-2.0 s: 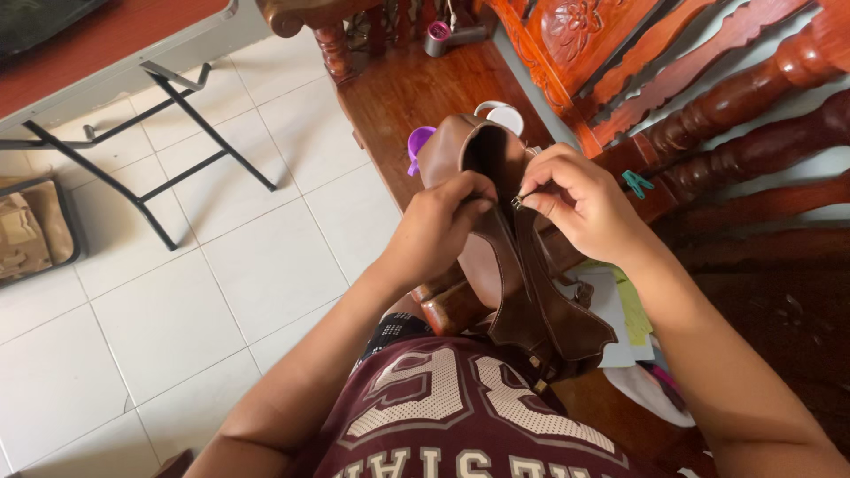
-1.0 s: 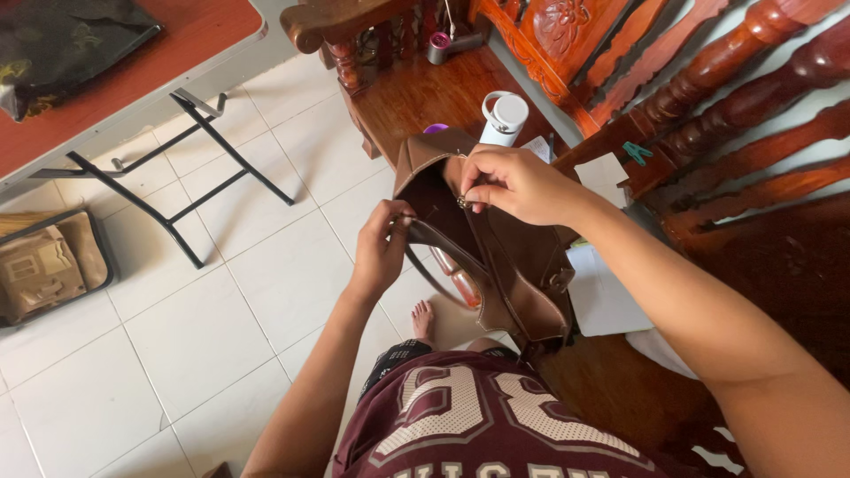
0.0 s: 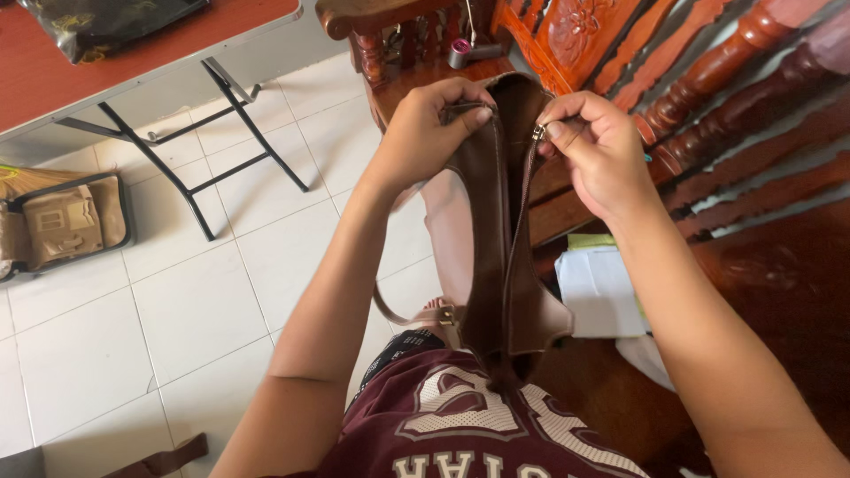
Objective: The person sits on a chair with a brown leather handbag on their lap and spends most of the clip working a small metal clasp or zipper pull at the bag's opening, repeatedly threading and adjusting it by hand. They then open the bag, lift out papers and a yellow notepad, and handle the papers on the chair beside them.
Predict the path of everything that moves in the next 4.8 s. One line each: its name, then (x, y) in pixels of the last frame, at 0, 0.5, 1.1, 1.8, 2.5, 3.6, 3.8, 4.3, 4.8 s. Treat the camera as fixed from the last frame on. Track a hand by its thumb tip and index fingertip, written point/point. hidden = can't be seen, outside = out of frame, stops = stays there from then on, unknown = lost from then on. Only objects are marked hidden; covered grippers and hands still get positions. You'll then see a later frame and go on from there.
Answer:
brown leather handbag: (502, 226) (489, 191) (482, 175) (481, 166) (480, 159) (482, 169) stops
left hand: (483, 118)/(486, 109) (482, 122)/(487, 110) (478, 130)/(482, 118) (479, 126)/(474, 119) (482, 126)/(479, 116) (474, 132)/(470, 126) (476, 133)/(470, 128) (471, 129)/(465, 123) (478, 130)/(478, 112)
right hand: (550, 128)/(551, 123) (517, 116)/(518, 107) (506, 114)/(508, 107) (506, 112)/(508, 105) (499, 106)/(497, 96) (492, 123)/(490, 116) (494, 125)/(493, 122) (506, 130)/(502, 122) (494, 148)/(491, 127)

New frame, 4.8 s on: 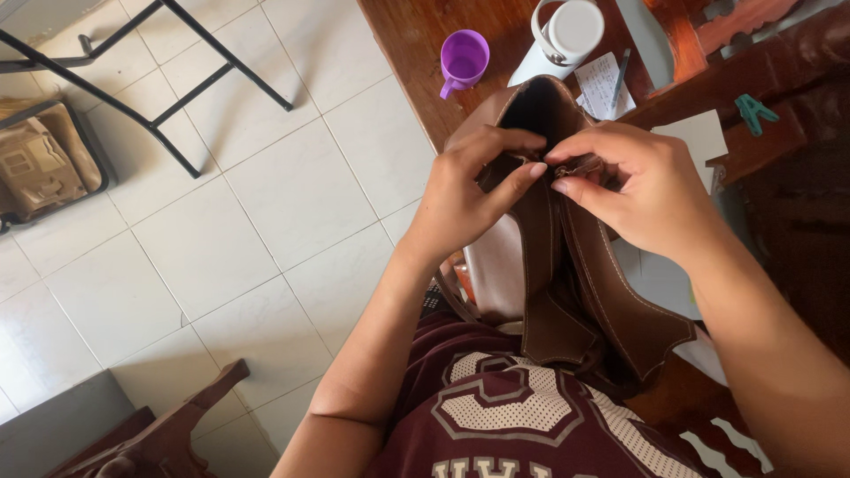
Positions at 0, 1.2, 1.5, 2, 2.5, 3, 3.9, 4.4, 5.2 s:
left hand: (539, 172)/(536, 141) (532, 167)/(532, 150) (543, 188)/(546, 172) (552, 191)/(554, 174) (550, 187)/(550, 169) stops
right hand: (559, 185)/(554, 155) (583, 157)/(573, 145) (587, 163)/(580, 145) (586, 168)/(582, 152) (583, 163)/(580, 150) (580, 164)/(577, 157) stops

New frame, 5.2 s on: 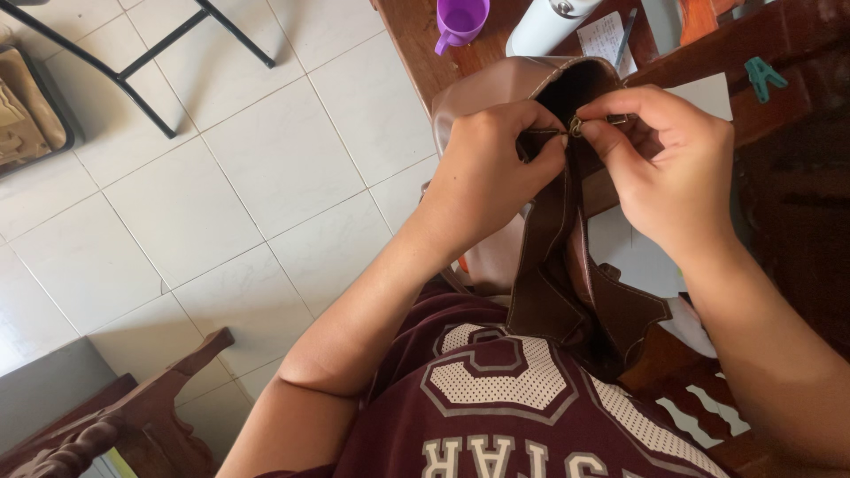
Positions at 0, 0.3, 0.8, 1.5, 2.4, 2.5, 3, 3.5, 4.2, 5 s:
left hand: (559, 146)/(558, 130) (559, 147)/(555, 132) (563, 154)/(557, 130) (558, 146)/(556, 121) (554, 146)/(552, 128) (556, 144)/(553, 123) (544, 141)/(538, 131) (550, 146)/(540, 142) (553, 144)/(548, 137) (556, 148)/(549, 140)
right hand: (590, 122)/(588, 116) (587, 129)/(585, 115) (589, 121)/(587, 116) (591, 115)/(592, 109) (583, 124)/(583, 116) (584, 122)/(583, 116) (573, 123)/(569, 120) (576, 135)/(578, 126) (580, 133)/(586, 127) (571, 140)/(572, 123)

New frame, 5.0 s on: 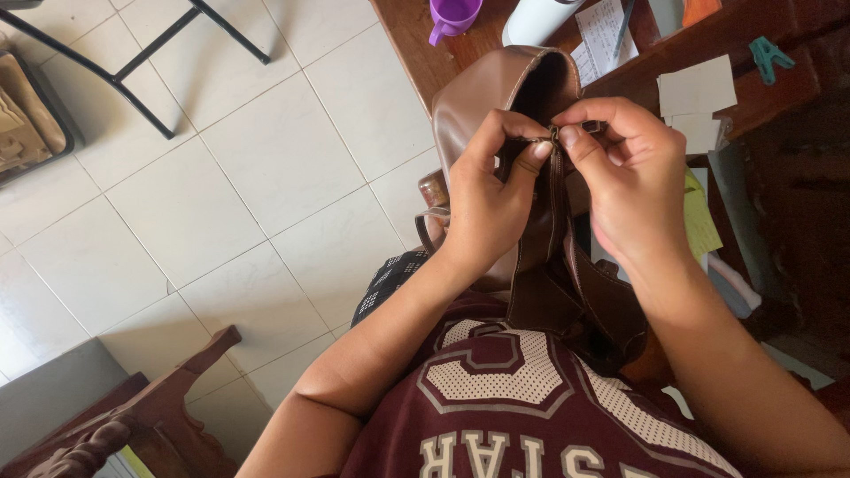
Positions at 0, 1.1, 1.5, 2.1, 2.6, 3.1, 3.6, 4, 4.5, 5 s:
left hand: (546, 143)/(538, 135) (555, 159)/(547, 145) (565, 166)/(542, 145) (567, 163)/(549, 153) (572, 173)/(549, 157) (568, 168)/(550, 156) (566, 163)/(550, 155) (577, 159)/(565, 132) (561, 159)/(556, 133) (555, 137)/(550, 132)
right hand: (561, 134)/(561, 116) (582, 130)/(582, 127) (580, 128)/(579, 125) (583, 141)/(577, 128) (590, 139)/(581, 129) (587, 143)/(585, 135) (592, 143)/(583, 128) (591, 119)/(595, 109) (584, 124)/(584, 118) (580, 124)/(583, 119)

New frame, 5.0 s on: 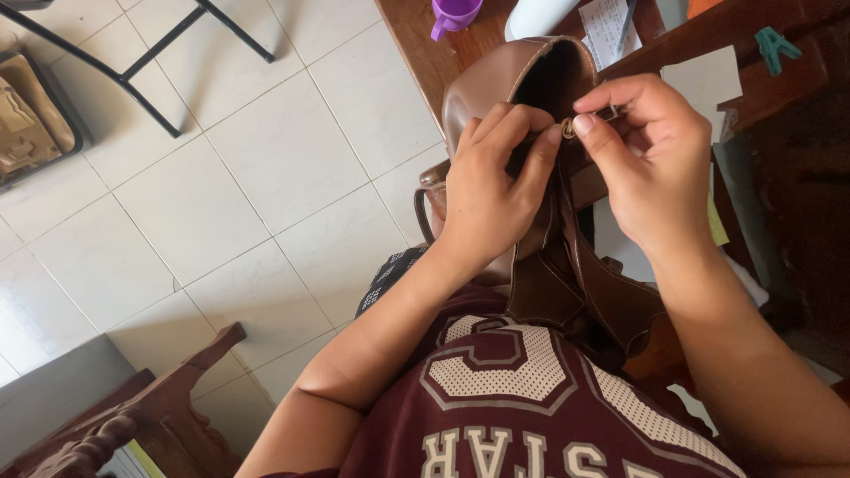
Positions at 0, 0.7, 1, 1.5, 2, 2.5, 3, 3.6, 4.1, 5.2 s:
left hand: (555, 133)/(550, 129) (538, 131)/(529, 140) (533, 128)/(524, 140) (554, 120)/(547, 120) (541, 118)/(524, 133) (530, 117)/(523, 138) (548, 110)/(541, 122) (552, 115)/(539, 112) (536, 118)/(529, 125) (539, 125)/(534, 130)
right hand: (581, 120)/(584, 116) (562, 129)/(566, 125) (553, 133)/(561, 132) (579, 110)/(590, 113) (567, 120)/(574, 125) (555, 127)/(559, 124) (569, 118)/(576, 113) (569, 111)/(577, 99) (553, 118)/(574, 116) (558, 126)/(561, 115)

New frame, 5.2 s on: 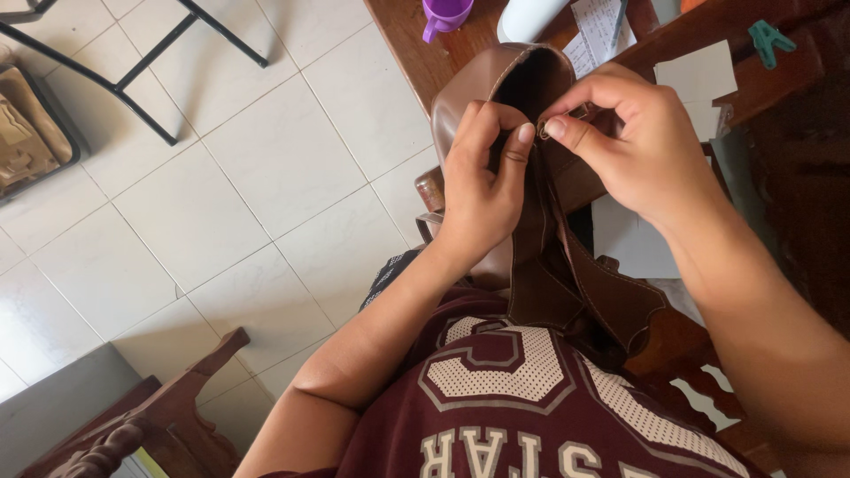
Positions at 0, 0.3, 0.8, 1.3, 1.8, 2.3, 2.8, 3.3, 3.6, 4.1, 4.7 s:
brown leather handbag: (541, 202) (541, 205) (542, 206) (541, 204) (534, 205) (528, 207) (522, 209) (519, 209) (518, 208) (519, 210) (530, 206)
left hand: (528, 127)/(523, 132) (522, 133)/(516, 141) (513, 135)/(514, 143) (533, 125)/(526, 125) (527, 141)/(520, 126) (524, 135)/(506, 127) (511, 129)/(502, 131) (504, 131)/(495, 142) (498, 136)/(496, 145) (491, 138)/(488, 148) (528, 149)/(529, 115)
right hand: (547, 128)/(550, 116) (544, 125)/(545, 126) (542, 130)/(536, 133) (556, 118)/(554, 117) (545, 123)/(544, 122) (539, 121)/(536, 117) (534, 119)/(529, 114) (526, 121)/(522, 122) (520, 126)/(517, 127) (507, 131)/(506, 130) (555, 114)/(550, 92)

